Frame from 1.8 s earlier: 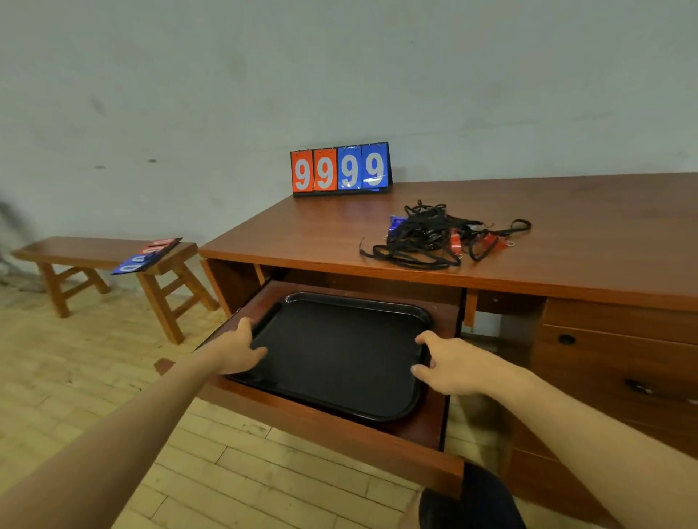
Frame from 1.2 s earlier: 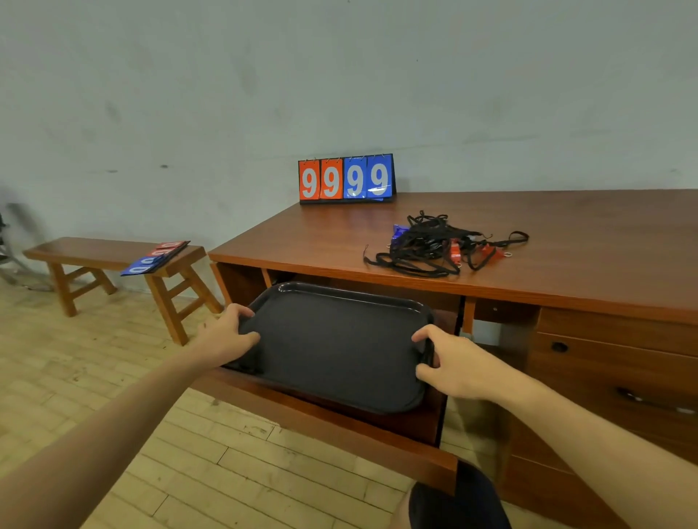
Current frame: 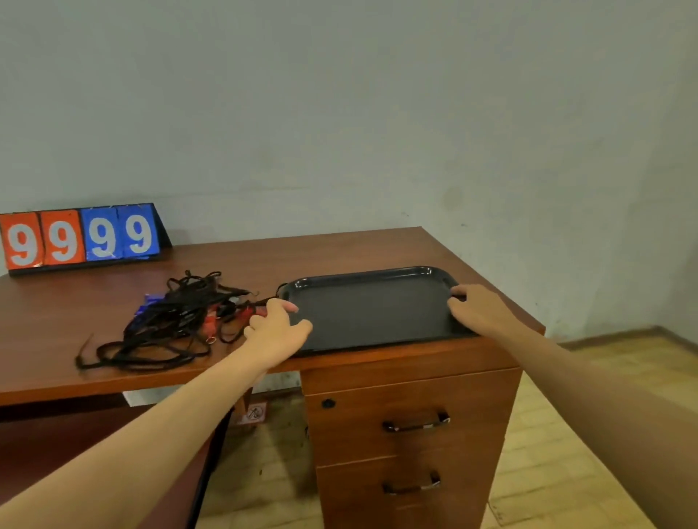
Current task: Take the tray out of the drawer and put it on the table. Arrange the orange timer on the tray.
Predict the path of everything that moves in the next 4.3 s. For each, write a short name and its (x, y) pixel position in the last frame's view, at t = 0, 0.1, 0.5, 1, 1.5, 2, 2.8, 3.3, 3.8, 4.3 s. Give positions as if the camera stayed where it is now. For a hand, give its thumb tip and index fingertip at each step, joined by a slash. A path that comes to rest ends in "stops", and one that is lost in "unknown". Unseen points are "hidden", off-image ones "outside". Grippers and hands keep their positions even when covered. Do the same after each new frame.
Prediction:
black plastic tray: (373, 309) (383, 306) (380, 292) stops
orange whistle-shaped timer: (211, 324) (211, 324) (211, 324) (211, 324) (209, 324) (208, 323) (219, 317) (235, 300) (317, 262) (311, 268)
orange whistle-shaped timer with ring: (253, 313) (253, 313) (253, 313) (253, 313) (253, 313) (255, 313) (302, 267) (314, 279) (358, 267) (356, 262)
left hand: (305, 320)/(288, 307) (315, 313)/(297, 300) (327, 300)/(305, 292) (327, 299)/(305, 294) (205, 306)/(198, 289) (218, 323)/(198, 310) (224, 317)/(217, 310) (238, 301)/(229, 302) (321, 263)/(312, 267) (319, 270)/(317, 268)
right hand: (451, 300)/(449, 292) (455, 299)/(455, 290) (456, 286)/(452, 280) (436, 295)/(427, 294) (277, 299)/(279, 287) (242, 319)/(246, 301) (291, 267)/(294, 271) (311, 284)/(310, 287) (361, 272)/(363, 271) (355, 268)/(358, 265)

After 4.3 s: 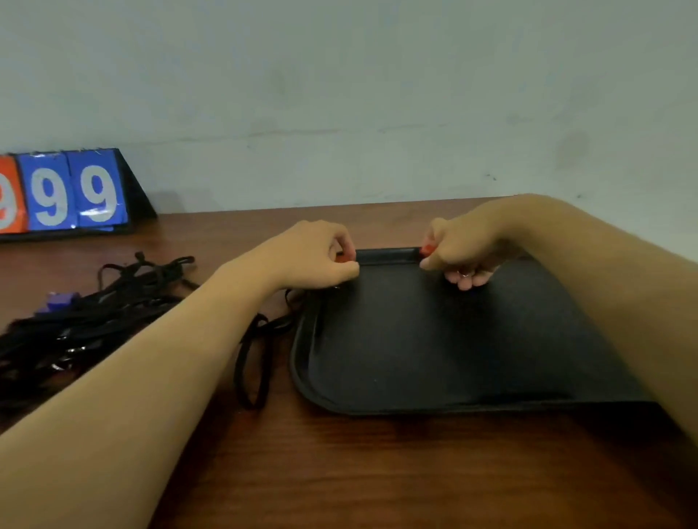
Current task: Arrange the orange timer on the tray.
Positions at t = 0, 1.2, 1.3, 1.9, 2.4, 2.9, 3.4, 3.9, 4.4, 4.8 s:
orange whistle-shaped timer with ring: (428, 251) (395, 239) (392, 241) (377, 224) (377, 252) (372, 261) stops
left hand: (359, 263)/(355, 259) (363, 255)/(354, 239) (362, 250)/(353, 224) (323, 245)/(329, 249) (337, 243)/(340, 248) (341, 235)/(344, 236) (330, 245)/(339, 243) (294, 237)/(320, 220) (281, 245)/(309, 237) (200, 220)/(219, 221)
right hand: (425, 263)/(430, 257) (383, 239)/(390, 219) (379, 246)/(394, 229) (375, 226)/(378, 243) (374, 243)/(388, 244) (380, 262)/(383, 272) (375, 264)/(388, 270) (373, 259)/(375, 262) (389, 240)/(394, 239) (285, 254)/(300, 243)

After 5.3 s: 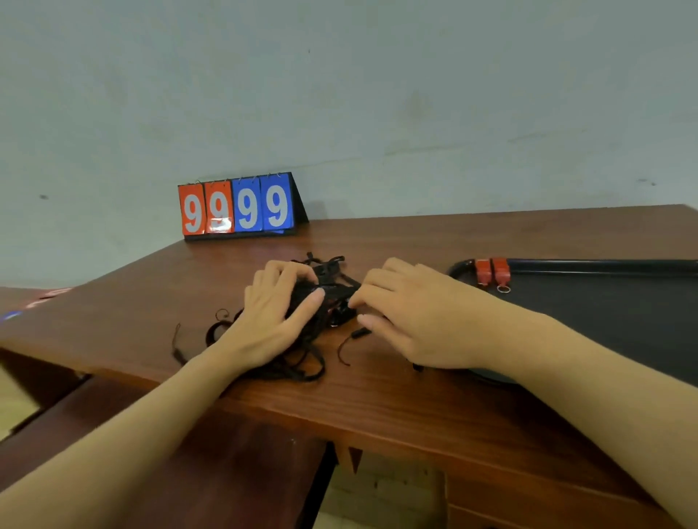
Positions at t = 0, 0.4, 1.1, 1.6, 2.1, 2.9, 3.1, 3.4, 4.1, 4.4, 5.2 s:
orange whistle-shaped timer with ring: (327, 317) (327, 317) (327, 317) (327, 317) (347, 320) (382, 256) (404, 255) (452, 234) (522, 252) (530, 271) (529, 281)
black whistle-shaped timer: (342, 313) (342, 313) (370, 328) (374, 326) (383, 313) (507, 215) (544, 224) (546, 229) (564, 239) (556, 243) (557, 242)
left hand: (319, 294)/(317, 283) (327, 310)/(330, 302) (309, 308)/(324, 304) (317, 331)/(345, 310) (336, 321)/(348, 308) (383, 263)/(385, 247) (411, 268)/(417, 248) (458, 243)/(450, 232) (533, 242)/(518, 230) (540, 256)/(533, 248) (531, 268)/(527, 244)
right hand: (359, 316)/(350, 303) (347, 342)/(330, 310) (366, 332)/(349, 317) (366, 330)/(352, 314) (370, 324)/(360, 301) (496, 208)/(492, 213) (525, 222)/(537, 222) (525, 232)/(544, 230) (553, 244)/(571, 242) (544, 244)/(560, 247) (548, 245)/(554, 241)

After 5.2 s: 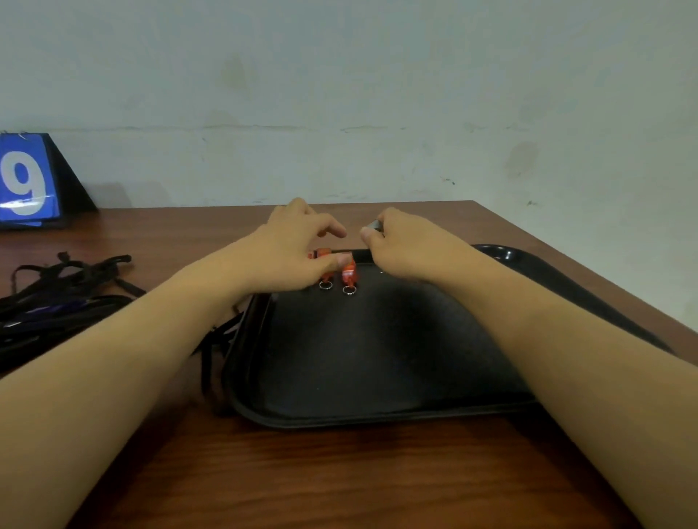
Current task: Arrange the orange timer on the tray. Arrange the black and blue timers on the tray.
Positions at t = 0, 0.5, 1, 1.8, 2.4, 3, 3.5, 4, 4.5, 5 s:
black whistle-shaped timer: (375, 229) (367, 238) (362, 250) (360, 260) (356, 262) stops
left hand: (349, 258)/(347, 232) (353, 269)/(347, 243) (305, 221)/(315, 213) (304, 230)/(322, 224) (311, 232)/(323, 235) (304, 216)/(311, 234) (161, 224)/(181, 221) outside/(11, 288) (28, 294)/(36, 308) (29, 328)/(79, 290)
right hand: (366, 232)/(373, 229) (358, 242)/(370, 236) (356, 246)/(366, 263) (354, 257)/(384, 272) (367, 254)/(375, 257) (344, 230)/(348, 238) (282, 262)/(288, 279) (261, 279)/(268, 301) (276, 270)/(283, 290) (255, 263)/(256, 278)

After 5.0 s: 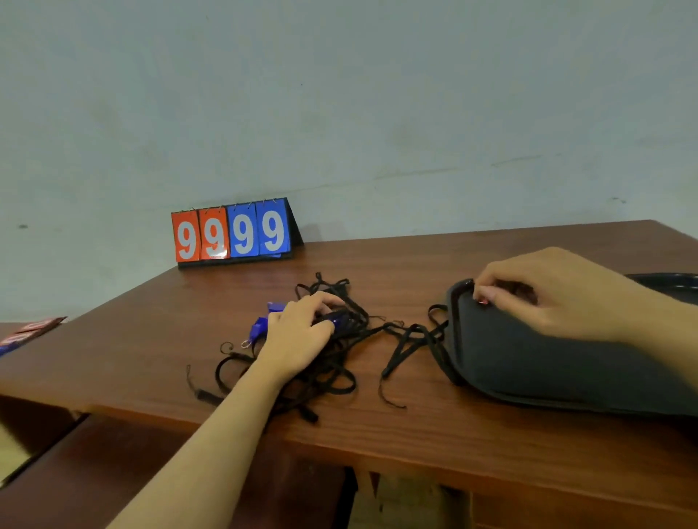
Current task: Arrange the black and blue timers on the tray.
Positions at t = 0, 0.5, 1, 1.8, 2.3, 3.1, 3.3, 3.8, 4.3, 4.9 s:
blue whistle-shaped timer: (333, 320) (327, 308) (288, 290) (296, 291) (292, 286) (309, 280) (352, 257) (563, 259) (561, 290) (558, 292)
black whistle-shaped timer: hidden hidden hidden (314, 318) (330, 278) (346, 266) (424, 228) hidden hidden hidden
left hand: (332, 324)/(350, 303) (333, 321)/(328, 283) (283, 295)/(291, 277) (293, 286)/(290, 276) (283, 274)/(286, 267) (309, 270)/(309, 256) (359, 248)/(360, 236) (571, 236)/(558, 249) (569, 261)/(556, 278) (566, 261)/(553, 274)
right hand: (484, 293)/(475, 302) (372, 296)/(374, 305) (316, 313)/(312, 300) (320, 331)/(306, 297) (333, 255)/(330, 236) (340, 248)/(340, 255) (430, 237)/(427, 239) (636, 273)/(636, 235) (610, 274)/(609, 258) (600, 276)/(607, 262)

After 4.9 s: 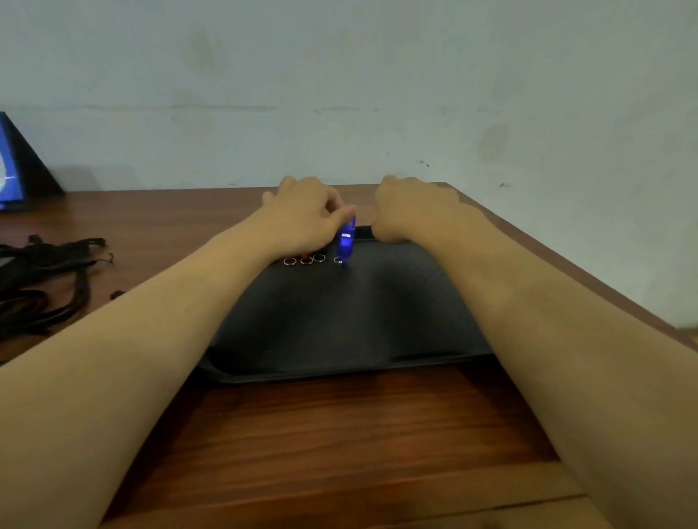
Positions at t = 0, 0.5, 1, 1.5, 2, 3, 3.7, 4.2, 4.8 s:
black whistle-shaped timer: hidden hidden hidden hidden (368, 162) (355, 219) (351, 237) (350, 237) hidden
left hand: (353, 205)/(343, 221) (356, 235)/(363, 221) (351, 241)/(360, 225) (350, 236)/(333, 219) (313, 195)/(318, 200) (261, 177)/(265, 183) (240, 195)/(247, 200) (238, 192)/(244, 200) (158, 161)/(169, 161)
right hand: (383, 221)/(389, 206) (376, 223)/(386, 208) (381, 218)/(386, 207) (382, 215)/(385, 214) (362, 168)/(368, 164) (346, 214)/(352, 222) (342, 223)/(354, 239) (352, 208)/(369, 217) (254, 223)/(271, 221)

